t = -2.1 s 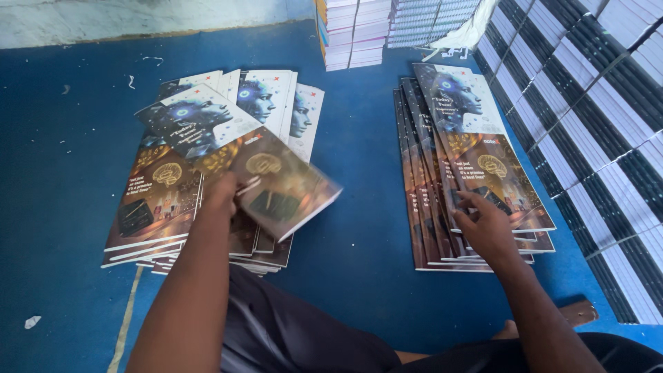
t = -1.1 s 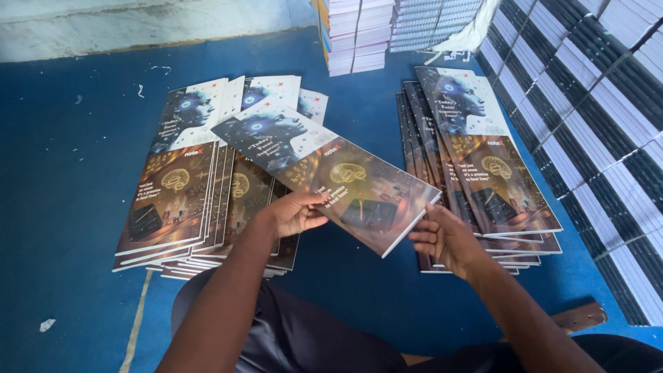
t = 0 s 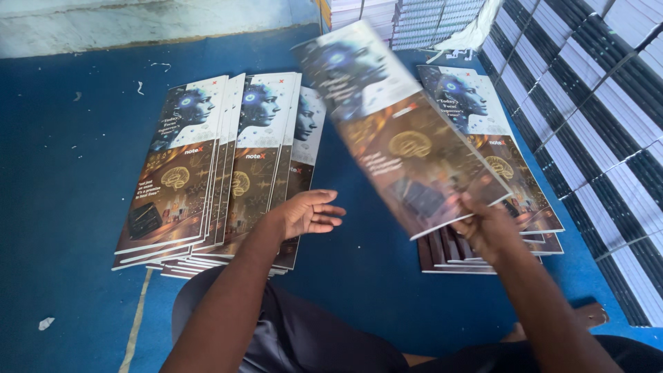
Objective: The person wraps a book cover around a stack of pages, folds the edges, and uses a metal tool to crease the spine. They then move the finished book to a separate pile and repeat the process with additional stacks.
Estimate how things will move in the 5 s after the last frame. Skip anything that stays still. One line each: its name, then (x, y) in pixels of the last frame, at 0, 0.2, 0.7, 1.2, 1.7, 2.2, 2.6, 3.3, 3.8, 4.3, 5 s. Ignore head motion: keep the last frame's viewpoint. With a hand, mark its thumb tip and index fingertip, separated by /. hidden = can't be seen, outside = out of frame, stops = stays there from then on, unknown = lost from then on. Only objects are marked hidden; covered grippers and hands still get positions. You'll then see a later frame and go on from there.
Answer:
notebook with robot face and brain cover: (392, 126) (423, 109) (492, 117) (486, 147) (477, 144) stops
notebook with robot face and brain cover: (181, 153) (181, 153) (181, 153) (181, 153) (181, 153) (181, 153) (171, 148) (200, 144) (202, 142) (207, 143) (220, 149)
left hand: (333, 194)/(335, 195) (331, 192)/(333, 193) (328, 189)/(329, 192) (321, 187)/(325, 188) (298, 177)/(301, 177) (256, 160)/(259, 157) (217, 196)/(167, 185) (253, 185)/(245, 176) (219, 181)/(174, 190) (228, 191)/(219, 186) (282, 171)/(278, 176)
right hand: (467, 198)/(461, 198) (490, 189)/(483, 188) (533, 190)/(525, 189) (534, 207)/(539, 206) (505, 215)/(571, 213) (453, 212)/(466, 184) (428, 225)/(430, 194) (433, 224)/(434, 196) (432, 224)/(434, 195) (431, 224)/(435, 195) (420, 221)/(424, 194)

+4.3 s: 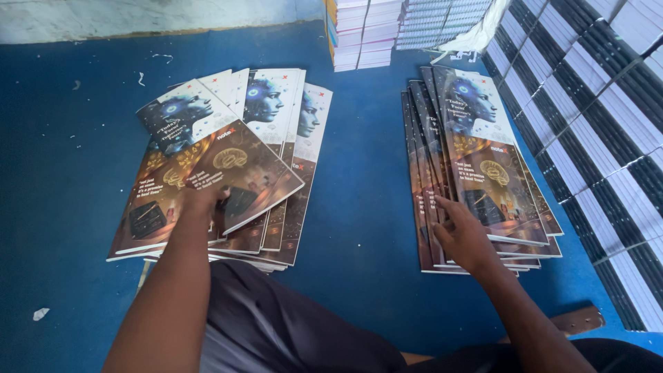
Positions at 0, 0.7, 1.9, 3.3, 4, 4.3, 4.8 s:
notebook with robot face and brain cover: (212, 143) (246, 144) (333, 170) (440, 140) (481, 141) (485, 147) (492, 145)
left hand: (228, 190)/(219, 185) (284, 171)/(280, 176) (344, 220)/(344, 218) (339, 204)/(339, 207) (338, 205)/(337, 207) (336, 205)/(333, 209) (305, 182)/(304, 187)
right hand: (434, 225)/(438, 196) (424, 222)/(428, 195) (410, 222)/(402, 230) (494, 202)/(486, 204) (536, 204)/(525, 204) (535, 205)/(532, 207) (504, 209)/(520, 204)

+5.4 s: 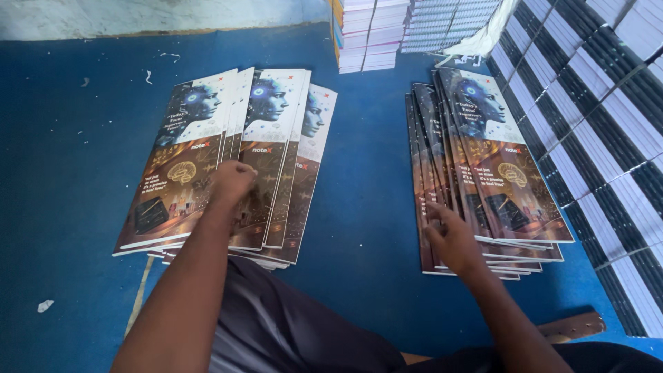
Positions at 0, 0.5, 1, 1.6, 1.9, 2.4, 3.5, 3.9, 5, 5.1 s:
notebook with robot face and brain cover: (186, 147) (190, 144) (224, 147) (228, 149) (229, 151) (231, 148) (303, 157) (324, 162) (403, 130) (424, 125)
left hand: (255, 173)/(250, 171) (246, 185)/(199, 182) (288, 189)/(285, 188) (253, 178)/(208, 176) (252, 192)/(201, 190) (245, 199)/(216, 191) (322, 198)/(320, 192) (335, 204)/(334, 200) (336, 198)/(333, 202) (336, 198)/(333, 202)
right hand: (425, 227)/(427, 204) (423, 227)/(425, 204) (425, 228)/(429, 203) (428, 227)/(431, 205) (428, 226)/(432, 203) (428, 226)/(431, 204) (422, 216)/(418, 214) (426, 212)/(415, 218) (458, 200)/(456, 197) (474, 198)/(472, 195)

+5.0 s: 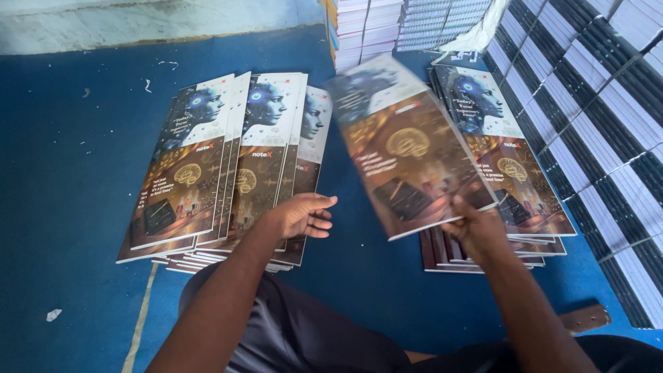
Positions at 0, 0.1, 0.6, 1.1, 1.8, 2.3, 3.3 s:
notebook with robot face and brain cover: (399, 130) (420, 124) (477, 131) (473, 134) stops
left hand: (333, 200)/(331, 204) (333, 200)/(331, 204) (332, 201)/(328, 206) (333, 204)/(328, 207) (332, 207)/(327, 208) (332, 207)/(326, 208) (327, 213)/(320, 210)
right hand: (457, 199)/(454, 196) (473, 197)/(470, 193) (518, 203)/(514, 201) (500, 211)/(500, 208) (494, 214)/(491, 214) (489, 213)/(506, 209) (481, 214)/(503, 204)

